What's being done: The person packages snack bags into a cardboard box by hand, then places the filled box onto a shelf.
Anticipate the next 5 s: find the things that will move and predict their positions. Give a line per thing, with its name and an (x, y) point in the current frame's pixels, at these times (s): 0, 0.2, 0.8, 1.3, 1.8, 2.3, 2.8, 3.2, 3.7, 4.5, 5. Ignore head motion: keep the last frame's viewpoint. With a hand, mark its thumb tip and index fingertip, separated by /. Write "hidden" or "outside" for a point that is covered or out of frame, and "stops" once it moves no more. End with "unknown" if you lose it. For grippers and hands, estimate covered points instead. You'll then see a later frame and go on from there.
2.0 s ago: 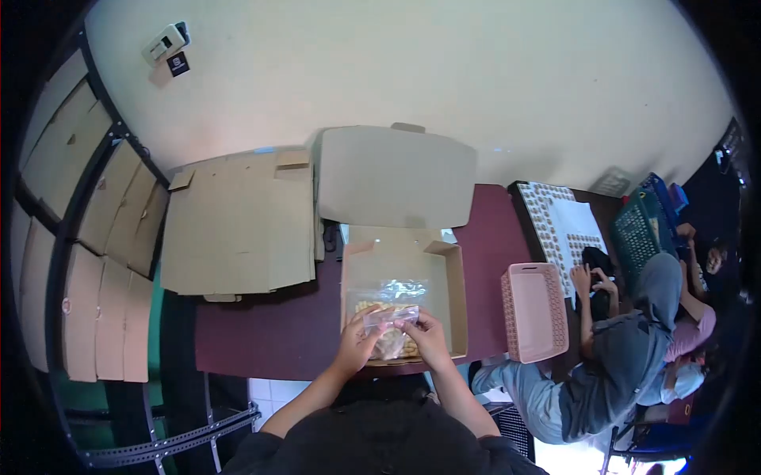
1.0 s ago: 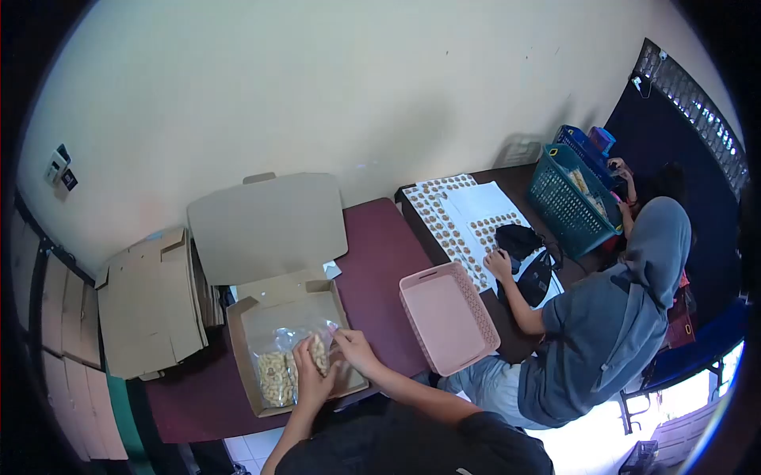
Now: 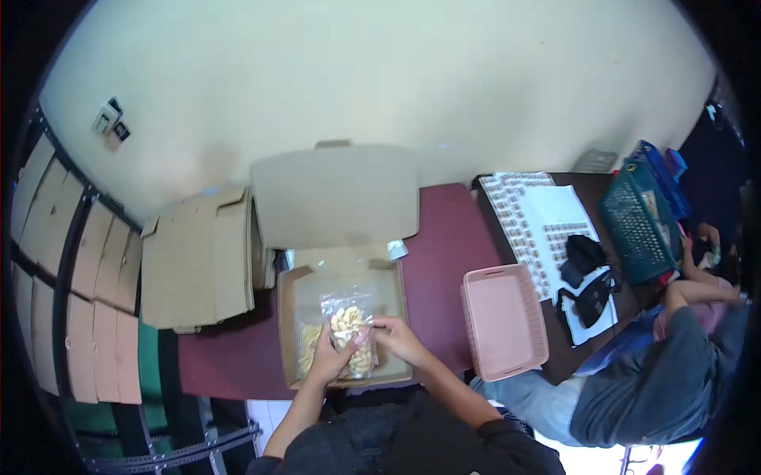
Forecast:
clear zip bag of cashews: (352, 335) (309, 336) (293, 338) (321, 341) (373, 342) (389, 341) (388, 352) (312, 368) (287, 362) (364, 364) (339, 358)
left hand: (358, 336)/(342, 313) (315, 338)/(305, 319) (284, 333)/(288, 328) (322, 349)/(314, 326) (369, 343)/(359, 325) (385, 343)/(374, 324) (400, 369)/(375, 333) (296, 358)/(303, 355) (290, 368)/(278, 341) (345, 355)/(353, 346) (321, 340)/(328, 330)
right hand: (365, 329)/(359, 329) (327, 331)/(324, 336) (309, 334)/(310, 336) (326, 340)/(329, 336) (381, 341)/(377, 335) (396, 339)/(390, 330) (393, 321)/(394, 314) (322, 350)/(325, 353) (288, 355)/(283, 341) (374, 344)/(366, 340) (365, 339)/(357, 341)

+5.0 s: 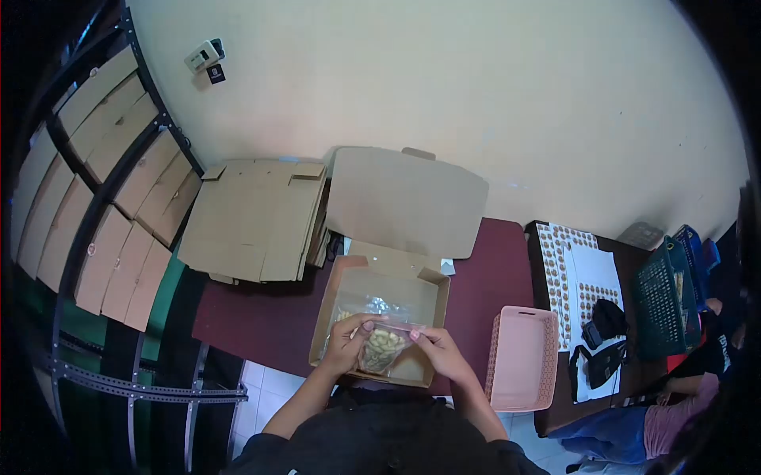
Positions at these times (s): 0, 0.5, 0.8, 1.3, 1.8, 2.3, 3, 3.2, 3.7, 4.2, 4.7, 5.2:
clear zip bag of cashews: (383, 346) (355, 313) (353, 316) (373, 340) (402, 343) (400, 334) (360, 322) (353, 324) (342, 344) (362, 314) (352, 333) (345, 344)
left hand: (373, 324)/(381, 317) (359, 326)/(351, 294) (349, 329)/(349, 310) (368, 330)/(370, 324) (395, 332)/(389, 326) (406, 340)/(392, 319) (365, 341)/(352, 310) (355, 348)/(349, 313) (334, 329)/(340, 325) (335, 323)/(334, 292) (343, 329)/(344, 329) (327, 332)/(340, 334)
right hand: (413, 334)/(402, 335) (373, 302)/(372, 295) (359, 322)/(357, 315) (382, 331)/(379, 329) (412, 331)/(408, 325) (412, 331)/(410, 321) (366, 323)/(365, 313) (365, 318)/(365, 311) (358, 336)/(356, 334) (370, 317)/(369, 309) (350, 328)/(365, 312) (357, 337)/(352, 334)

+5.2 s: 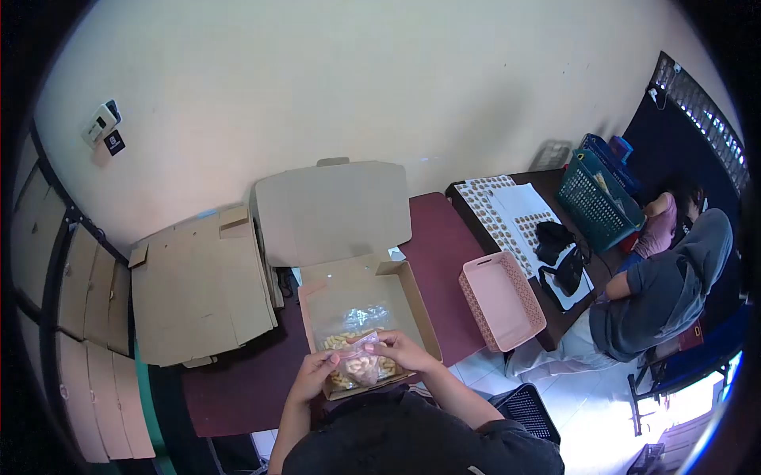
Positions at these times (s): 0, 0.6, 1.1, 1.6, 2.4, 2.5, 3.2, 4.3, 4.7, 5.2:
clear zip bag of cashews: (360, 360) (368, 342) (358, 344) (352, 337) (350, 344) (350, 344) (355, 356) (343, 341) (352, 340) (358, 349)
left hand: (339, 358)/(348, 354) (325, 339)/(328, 333) (371, 353)/(351, 326) (359, 353)/(339, 324) (349, 351)/(335, 323) (347, 352)/(336, 326) (333, 342)/(347, 344) (357, 345)/(344, 326) (342, 339)/(345, 333) (333, 341)/(344, 338)
right hand: (368, 347)/(360, 348) (393, 321)/(377, 326) (369, 334)/(360, 324) (357, 335)/(354, 332) (362, 339)/(357, 347) (371, 328)/(365, 326) (370, 332)/(363, 336) (356, 332)/(349, 320) (354, 331)/(357, 318) (366, 331)/(359, 334)

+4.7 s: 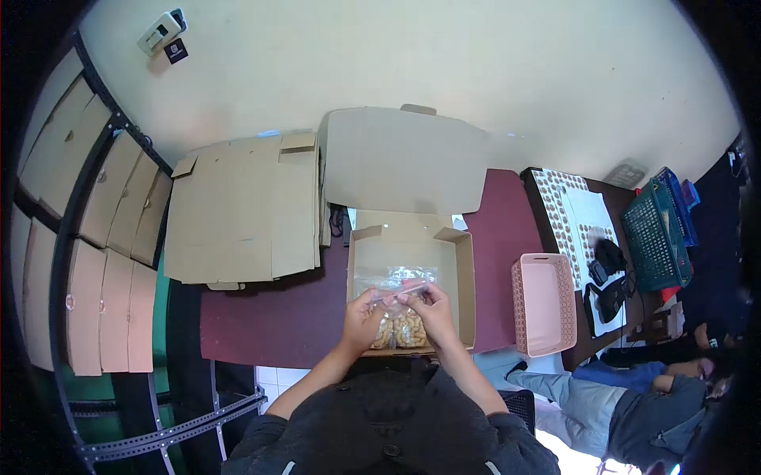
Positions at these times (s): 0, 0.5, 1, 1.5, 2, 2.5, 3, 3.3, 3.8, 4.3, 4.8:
clear zip bag of cashews: (398, 305) (401, 316) (421, 308) (435, 306) (451, 314) (447, 320) (446, 328) (438, 323) (441, 314) (450, 302) (443, 300)
left hand: (389, 301)/(393, 295) (379, 301)/(390, 300) (404, 319)/(391, 284) (434, 309)/(432, 296) (448, 314)/(447, 300) (442, 300)/(442, 304) (441, 325)/(448, 303) (447, 333)/(441, 305) (431, 303)/(432, 291) (423, 276)/(433, 278) (410, 295)/(409, 283)
right hand: (404, 296)/(410, 283) (416, 299)/(407, 299) (443, 288)/(431, 282) (446, 309)/(444, 296) (477, 303)/(467, 298) (468, 310)/(459, 311) (464, 322)/(457, 306) (451, 316)/(451, 299) (456, 292)/(450, 289) (478, 279)/(459, 278) (450, 302)/(447, 299)

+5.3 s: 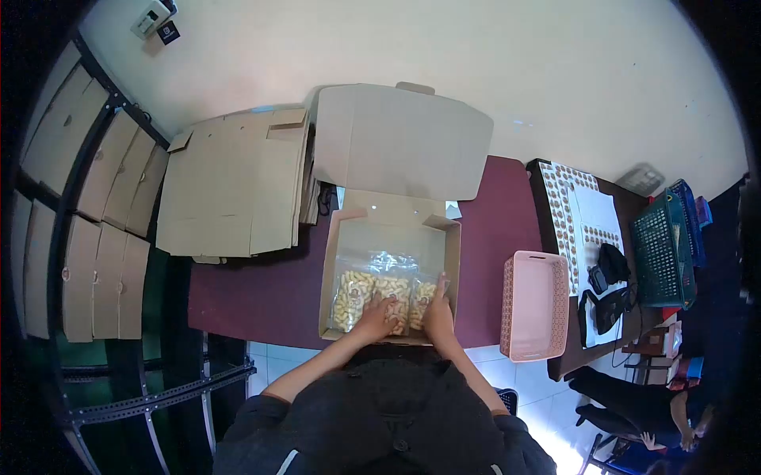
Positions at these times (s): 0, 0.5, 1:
left hand: (398, 319)/(394, 298) (387, 307)/(388, 292) (370, 309)/(343, 274)
right hand: (431, 308)/(446, 279) (409, 304)/(420, 300) (422, 296)/(426, 298)

